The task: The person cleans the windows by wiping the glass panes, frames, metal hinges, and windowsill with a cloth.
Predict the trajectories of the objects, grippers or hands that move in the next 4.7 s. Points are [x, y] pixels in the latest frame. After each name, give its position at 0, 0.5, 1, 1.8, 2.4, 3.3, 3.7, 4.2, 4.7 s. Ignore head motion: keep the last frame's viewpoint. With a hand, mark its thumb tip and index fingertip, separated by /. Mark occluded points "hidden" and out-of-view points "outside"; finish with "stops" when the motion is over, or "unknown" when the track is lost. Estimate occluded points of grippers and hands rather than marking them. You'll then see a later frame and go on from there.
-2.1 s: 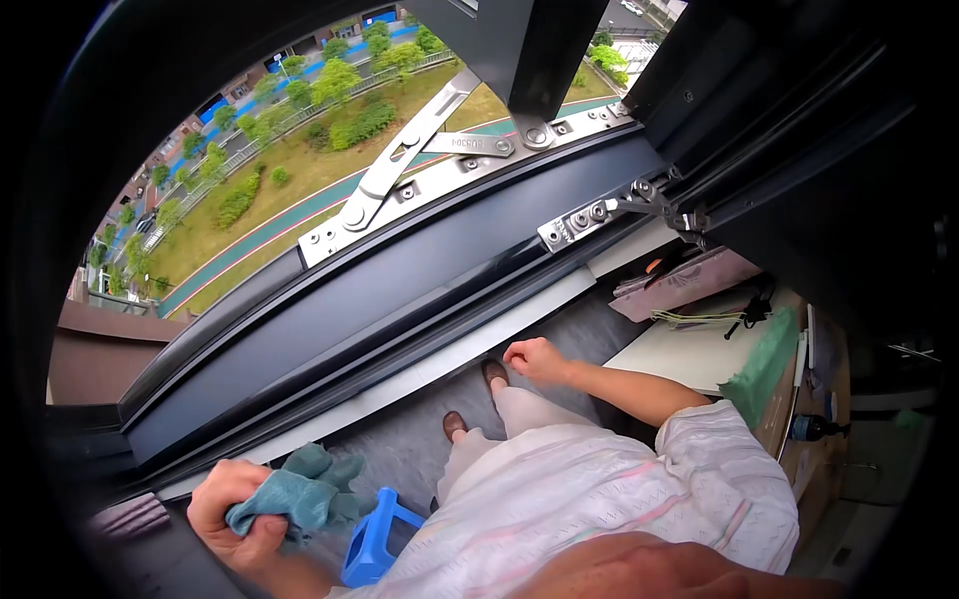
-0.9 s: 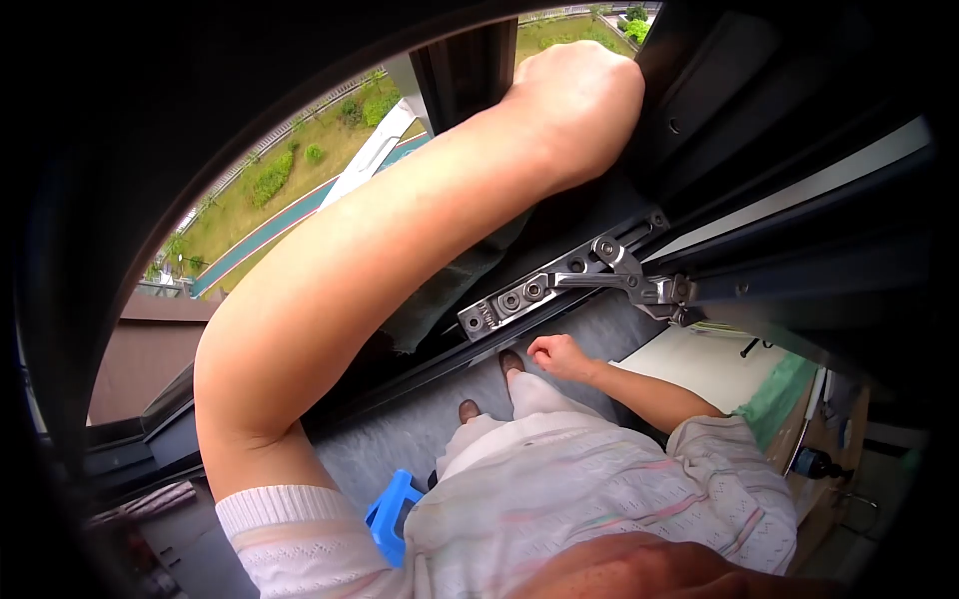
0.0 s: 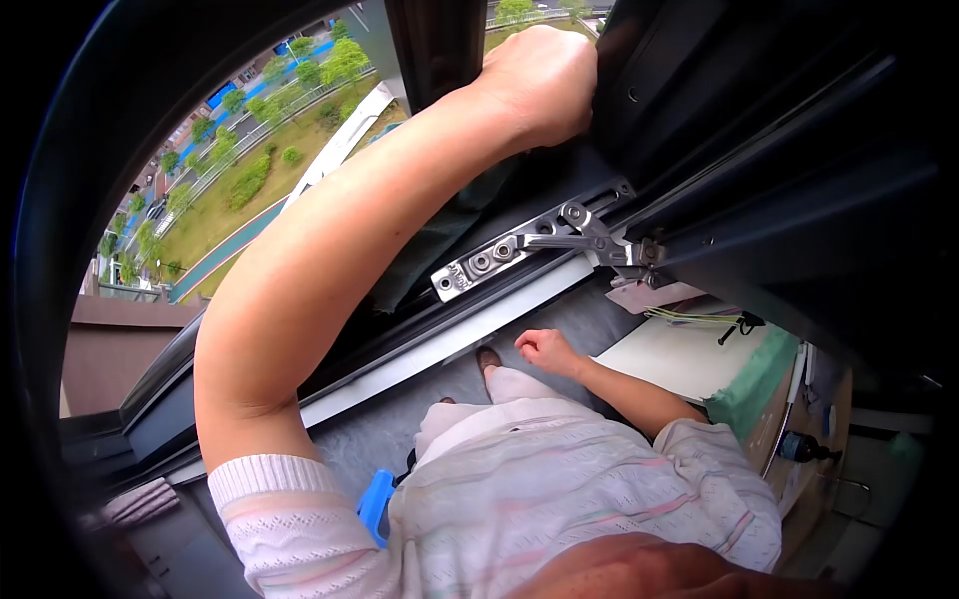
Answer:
teal cleaning cloth: [442, 225] [310, 166] [308, 300] [198, 470] [430, 436] [412, 290] [385, 331] [465, 295] [527, 266]
left hand: [561, 100]/[559, 90] [422, 189]/[434, 192] [270, 298]/[280, 279] [211, 484]/[208, 470] [395, 423]/[414, 410] [338, 426]/[338, 420] [278, 405]/[262, 409] [270, 405]/[259, 404] [263, 404]/[250, 404]
right hand: [525, 344]/[518, 344] [527, 353]/[519, 352] [490, 388]/[486, 385] [450, 451]/[446, 449] [464, 437]/[453, 433] [431, 275]/[415, 270] [380, 320]/[376, 313] [456, 299]/[460, 298] [527, 252]/[526, 251]

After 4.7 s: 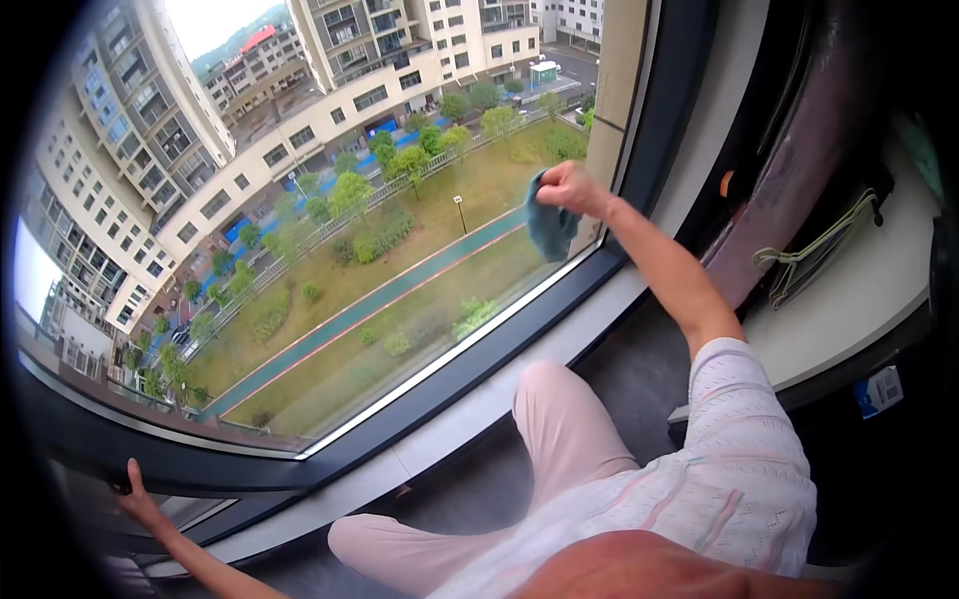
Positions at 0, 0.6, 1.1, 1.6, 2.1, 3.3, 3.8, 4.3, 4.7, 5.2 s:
teal cleaning cloth: [548, 222] outside [654, 98] [639, 126] [609, 241] [585, 284] [459, 378] [635, 268] [582, 336] [577, 314]
left hand: [126, 461]/[117, 457] [127, 461]/[107, 458] [125, 461]/[106, 457] [126, 461]/[106, 457] [115, 460]/[108, 458] [107, 479]/[100, 468] [104, 473]/[101, 467] [106, 465]/[102, 459] [107, 468]/[102, 461] [115, 482]/[98, 461]
right hand: [541, 190]/[541, 196] outside [654, 34]/[655, 33] [635, 126]/[639, 111] [606, 247]/[605, 237] [582, 270]/[589, 257] [455, 381]/[451, 374] [630, 269]/[634, 255] [573, 341]/[568, 320] [589, 314]/[582, 301]

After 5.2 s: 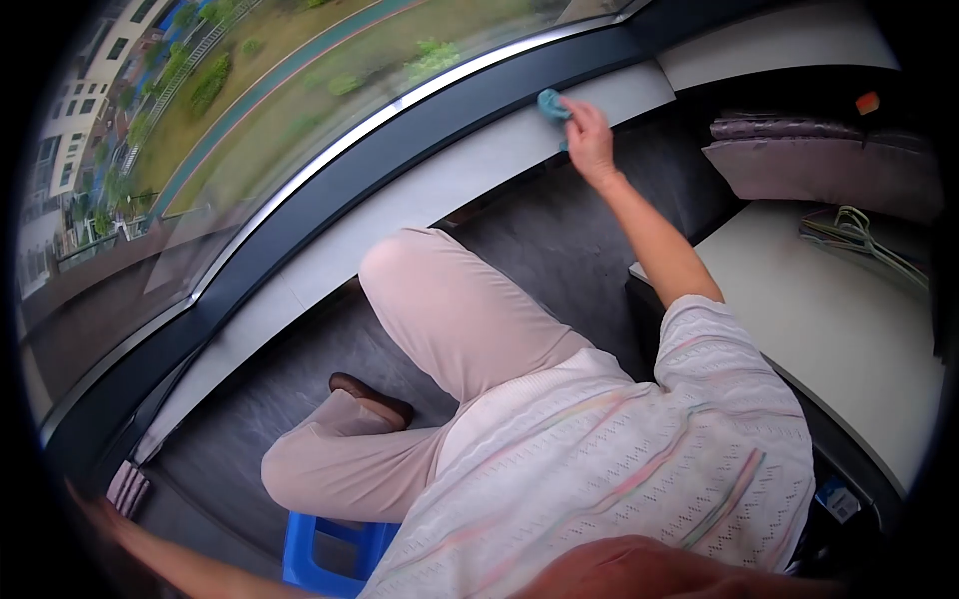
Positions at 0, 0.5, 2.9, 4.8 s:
teal cleaning cloth: [556, 109] [476, 96] [224, 302] hidden
right hand: [574, 115]/[570, 93] [476, 104]/[473, 85] [208, 279]/[208, 283] unknown

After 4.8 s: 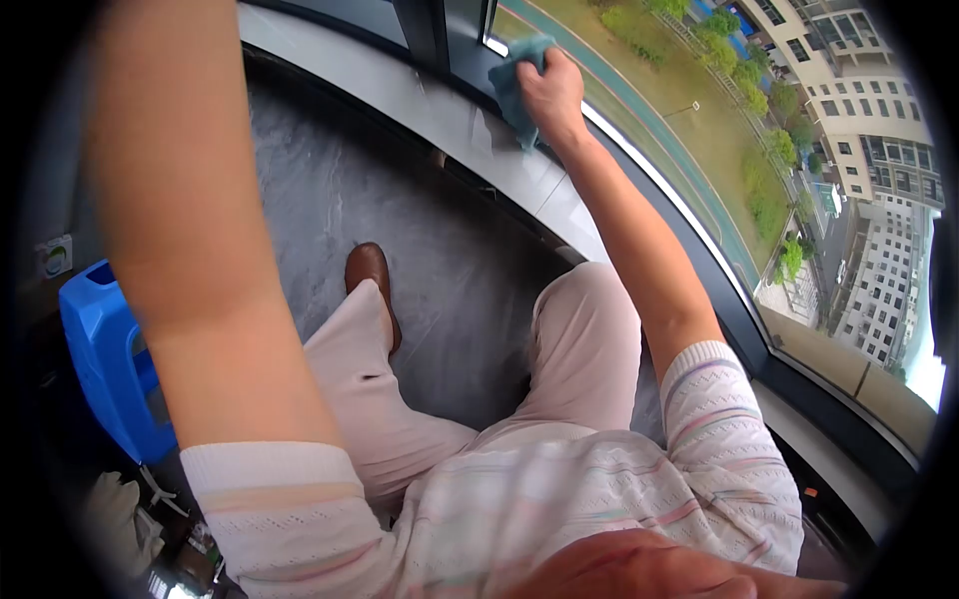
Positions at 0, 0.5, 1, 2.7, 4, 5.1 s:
teal cleaning cloth: hidden hidden [745, 359] [504, 166] [463, 155] [501, 33]

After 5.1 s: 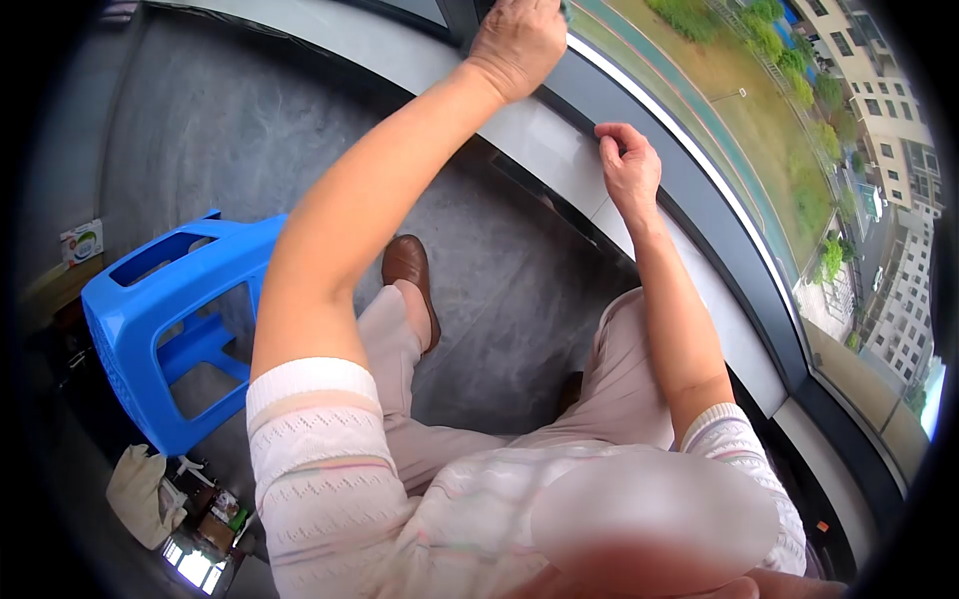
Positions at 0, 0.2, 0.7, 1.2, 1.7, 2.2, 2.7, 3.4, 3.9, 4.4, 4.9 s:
teal cleaning cloth: [560, 12] [532, 30] [404, 47] [459, 65] [475, 87] [410, 85] [290, 41] [283, 19] [279, 4] outside outside
left hand: [551, 44]/[553, 35] [533, 63]/[540, 56] [424, 68]/[419, 45] [464, 95]/[472, 70] [470, 119]/[479, 90] [420, 122]/[430, 86] [279, 31]/[280, 19] [280, 3]/[283, 2] [295, 11]/outside outside [454, 6]/outside
right hand: [606, 137]/[600, 131] [607, 139]/[599, 134] [604, 140]/[597, 134] [601, 140]/[595, 136] [601, 140]/[594, 137] [530, 161]/[534, 127] stops

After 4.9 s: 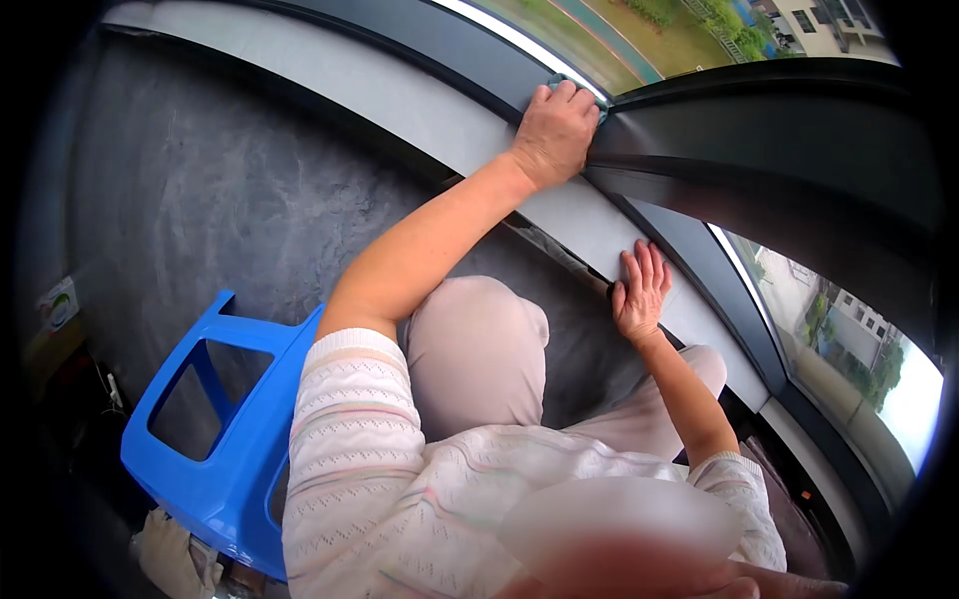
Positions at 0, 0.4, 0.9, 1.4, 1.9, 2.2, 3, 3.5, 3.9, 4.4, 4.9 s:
teal cleaning cloth: [577, 96] [594, 116] [566, 153] [596, 114] [518, 139] [467, 134] [713, 358] [713, 359] [744, 393] [736, 382] [621, 277]
left hand: [579, 122]/[583, 113] [574, 131]/[590, 122] [566, 128]/[580, 110] [605, 111]/[623, 98] [522, 147]/[531, 130] [461, 138]/[461, 119] [694, 370]/[712, 371] [712, 369]/[724, 367] [707, 370]/[714, 365] [695, 397]/[710, 386] [651, 516]/[666, 495]
right hand: [619, 284]/[626, 253] [618, 285]/[626, 252] [620, 285]/[627, 254] [619, 285]/[626, 255] [621, 284]/[628, 255] [622, 285]/[630, 259] [725, 379]/[737, 366] [702, 366]/[722, 353] [745, 396]/[751, 398] [734, 377]/[746, 380] [605, 293]/[622, 263]

